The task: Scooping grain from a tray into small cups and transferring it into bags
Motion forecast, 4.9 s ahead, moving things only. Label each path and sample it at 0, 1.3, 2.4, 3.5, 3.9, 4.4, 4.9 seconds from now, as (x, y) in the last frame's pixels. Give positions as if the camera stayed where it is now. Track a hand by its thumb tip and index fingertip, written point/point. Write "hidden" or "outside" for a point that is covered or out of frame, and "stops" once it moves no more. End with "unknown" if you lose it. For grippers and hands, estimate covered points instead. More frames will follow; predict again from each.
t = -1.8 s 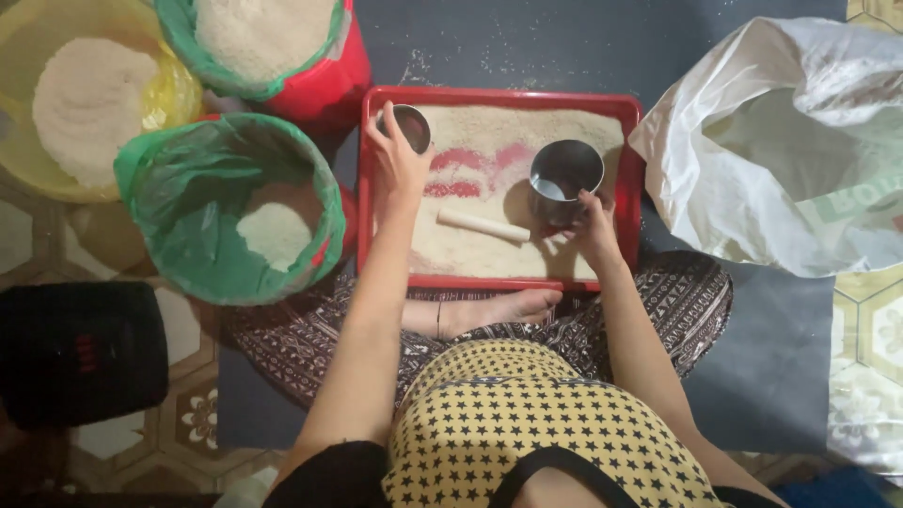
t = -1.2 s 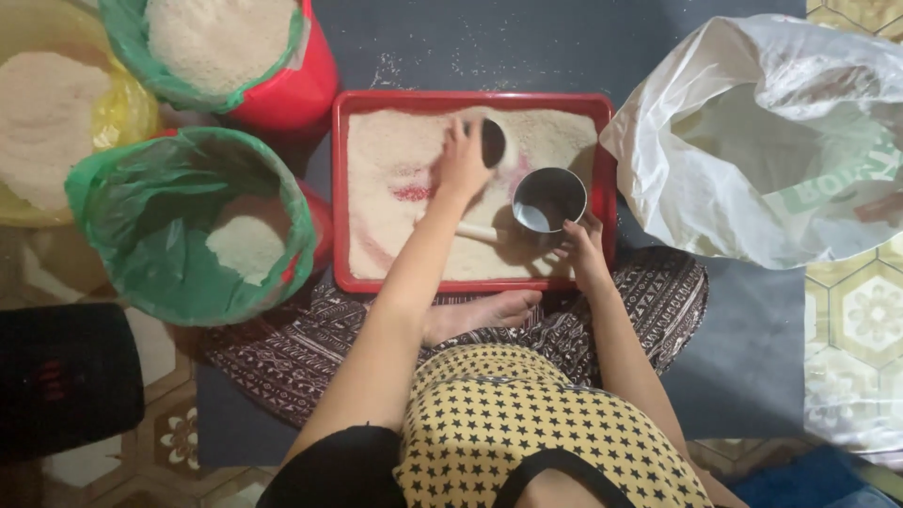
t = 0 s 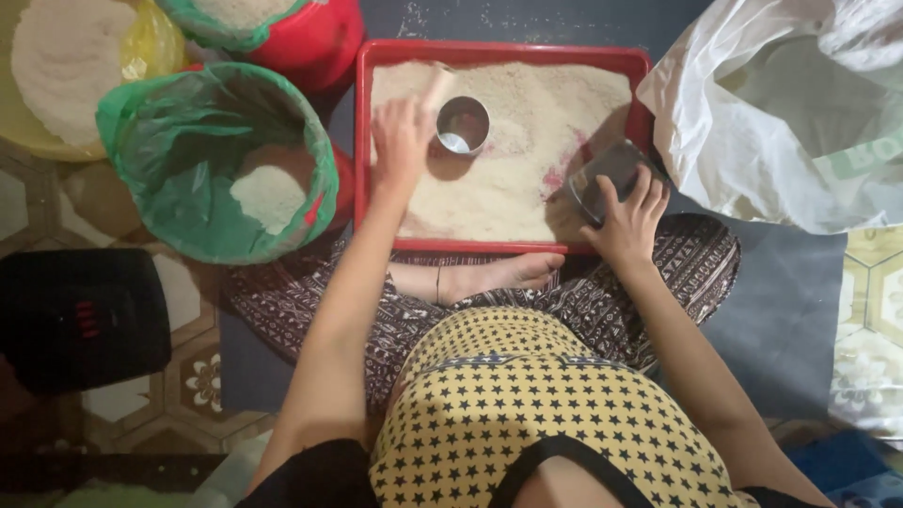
small shiny metal cup: (461, 127) (461, 127) (461, 127) (468, 108) (464, 140) stops
large dark metal can: (608, 181) (585, 149) (605, 140) (590, 162) (528, 96) (546, 123) (592, 164)
white leveling stick: (435, 90) (396, 114) (396, 114) (396, 114) (396, 114) (417, 112) (492, 161)
left hand: (434, 110)/(421, 97) (457, 213)/(438, 185) (474, 168)/(460, 132) (484, 129)/(484, 113) (441, 131)/(432, 120) (425, 138)/(408, 135) (462, 169)/(465, 157)
right hand: (581, 232)/(603, 179) (546, 176)/(597, 134) (561, 164)/(618, 136) (594, 168)/(642, 166) (506, 146)/(531, 104) (514, 173)/(534, 131) (555, 190)/(594, 164)

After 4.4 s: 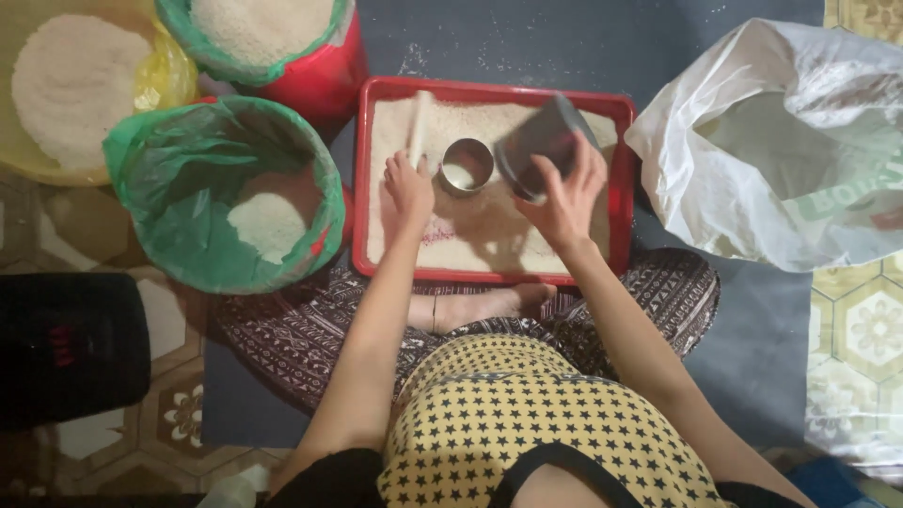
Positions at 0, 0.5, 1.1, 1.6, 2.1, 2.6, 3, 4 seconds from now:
small shiny metal cup: (467, 167) (467, 167) (470, 157) (162, 213) (155, 226) (362, 135) (438, 149) (483, 168)
large dark metal can: (545, 147) (587, 186) (588, 186) (588, 189) (581, 183) (588, 173) (595, 141) (586, 172)
white leveling stick: (419, 134) (492, 182) (468, 227) stops
left hand: (426, 159)/(410, 156) (464, 189)/(466, 177) (486, 187)/(456, 122) (196, 229)/(55, 157) (201, 215)/(194, 183) (394, 150)/(341, 86) (452, 140)/(425, 143) (493, 194)/(494, 187)
right hand: (514, 194)/(534, 154) (552, 210)/(589, 186) (545, 209)/(590, 183) (554, 218)/(587, 189) (545, 211)/(580, 183) (555, 199)/(591, 166) (557, 161)/(598, 135) (545, 195)/(601, 172)

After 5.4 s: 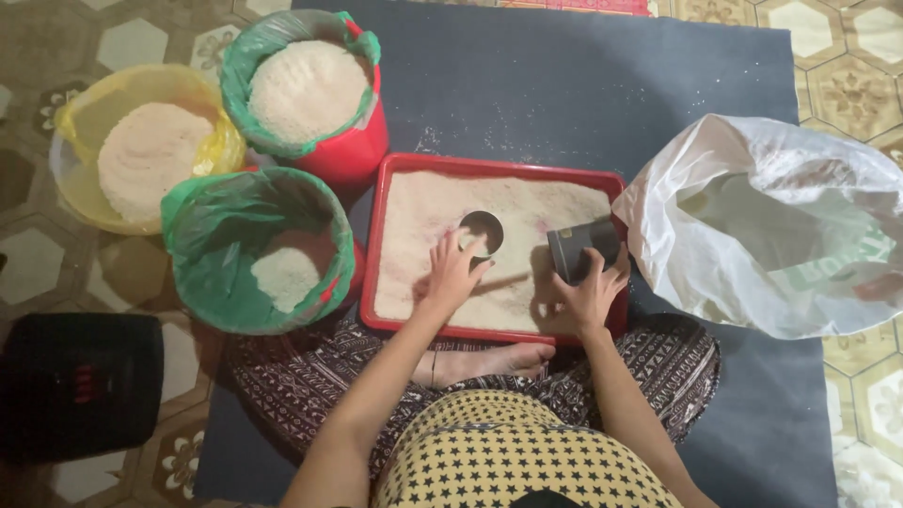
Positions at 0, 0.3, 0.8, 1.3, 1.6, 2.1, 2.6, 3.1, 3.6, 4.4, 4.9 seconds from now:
small shiny metal cup: (480, 234) (483, 230) (283, 259) (205, 262) (187, 226) (348, 213) (427, 228) (481, 223) (476, 222) (473, 247) (473, 247)
large dark metal can: (584, 248) (585, 248) (581, 248) (570, 232) (574, 235) (581, 228) (566, 200) (548, 231) (532, 195) (576, 248) (581, 249)
white leveling stick: (491, 274) (476, 279) (476, 279) (476, 279) (476, 279) (476, 279) (476, 279) (476, 279) (476, 279) (470, 213) (502, 266)
left hand: (491, 263)/(486, 235) (497, 258)/(476, 200) (315, 281)/(201, 235) (250, 283)/(232, 208) (230, 215)/(212, 174) (387, 224)/(342, 169) (434, 203)/(417, 203) (462, 212)/(454, 214) (487, 245)/(487, 230) (463, 227)/(463, 208) (489, 274)/(494, 260)
right hand: (548, 275)/(587, 249) (549, 271)/(589, 249) (547, 272)/(586, 250) (540, 255)/(576, 232) (541, 259)/(579, 234) (546, 246)/(595, 223) (539, 228)/(565, 192) (537, 240)/(581, 223) (504, 239)/(537, 197) (545, 267)/(586, 243) (545, 270)/(591, 248)

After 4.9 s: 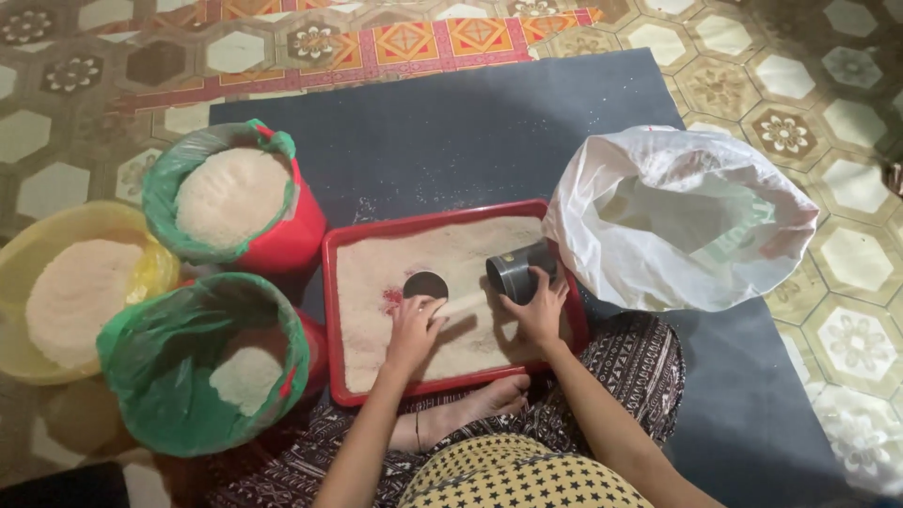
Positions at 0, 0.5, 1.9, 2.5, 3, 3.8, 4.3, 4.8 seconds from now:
small shiny metal cup: (425, 294) (429, 291) (153, 377) (354, 267) (407, 303) (407, 301) (410, 300) (381, 289)
large dark metal can: (522, 270) (524, 268) (511, 263) (517, 269) (517, 271) (516, 269) (517, 268) (511, 233)
white leveling stick: (454, 306) (456, 326) stops
left hand: (446, 317)/(448, 301) (462, 313)/(434, 266) (185, 400)/(169, 322) (382, 289)/(327, 233) (426, 327)/(389, 282) (425, 325)/(390, 280) (428, 323)/(392, 279) (393, 298)/(388, 294)
right hand: (495, 298)/(531, 267) (499, 298)/(533, 267) (489, 291)/(521, 259) (491, 301)/(524, 266) (491, 302)/(527, 270) (493, 302)/(526, 270) (493, 301)/(527, 268) (486, 261)/(515, 225)

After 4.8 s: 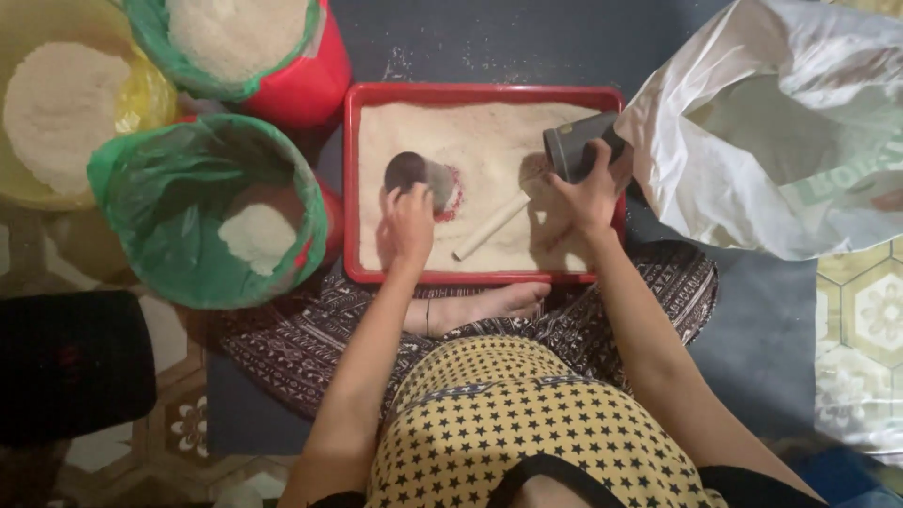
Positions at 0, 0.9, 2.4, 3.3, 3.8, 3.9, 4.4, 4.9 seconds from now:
small shiny metal cup: (419, 181) (464, 160) (457, 175) (179, 221) (155, 220) (148, 214) (195, 199) (432, 163)
large dark metal can: (584, 145) (556, 157) (567, 185) (563, 176) (542, 179) (542, 178) (548, 166) (519, 153)
white leveling stick: (491, 226) (491, 226) (480, 219) (464, 210) stops
left hand: (431, 194)/(427, 188) (477, 185)/(474, 180) (470, 215)/(465, 191) (222, 254)/(53, 208) (205, 215)/(205, 162) (230, 214)/(207, 165) (245, 221)/(149, 149) (456, 190)/(419, 130)
right hand: (546, 173)/(592, 138) (534, 180)/(584, 148) (535, 207)/(580, 180) (558, 191)/(608, 171) (531, 200)/(573, 170) (532, 198)/(572, 170) (527, 188)/(579, 161) (509, 199)/(521, 145)

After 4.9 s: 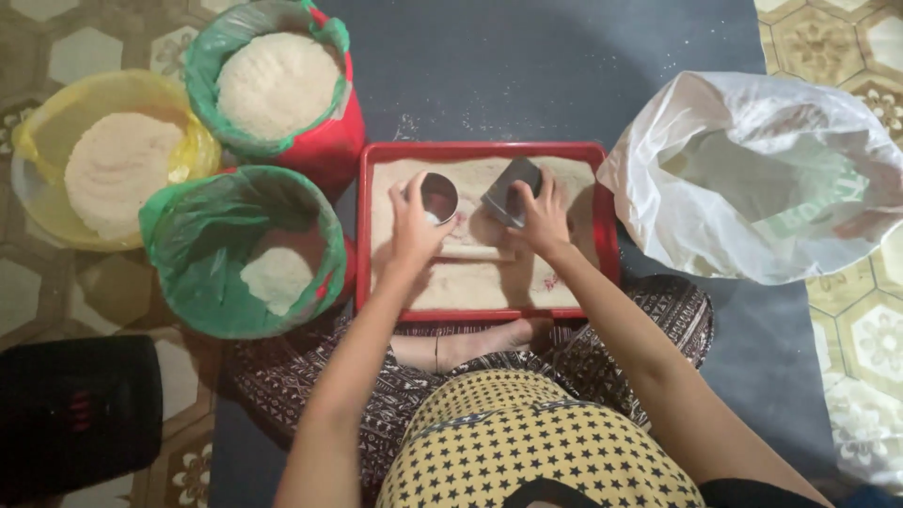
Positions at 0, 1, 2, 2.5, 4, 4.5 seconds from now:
small shiny metal cup: (436, 199) (478, 199) (478, 199) (457, 208) (470, 215) (470, 215)
large dark metal can: (514, 190) (579, 225) (573, 201) (553, 202) (539, 194) (568, 214)
white leveling stick: (471, 253) (428, 226) (386, 212) (386, 212) (417, 190) (490, 227)
left hand: (459, 222)/(425, 170) (418, 243)/(413, 228) (468, 233)/(460, 213) (456, 210)/(453, 207) (418, 222)/(405, 205) (479, 238)/(474, 222)
right hand: (507, 232)/(515, 183) (547, 254)/(588, 217) (544, 228)/(584, 194) (525, 227)/(563, 193) (517, 236)/(539, 196) (539, 244)/(575, 214)

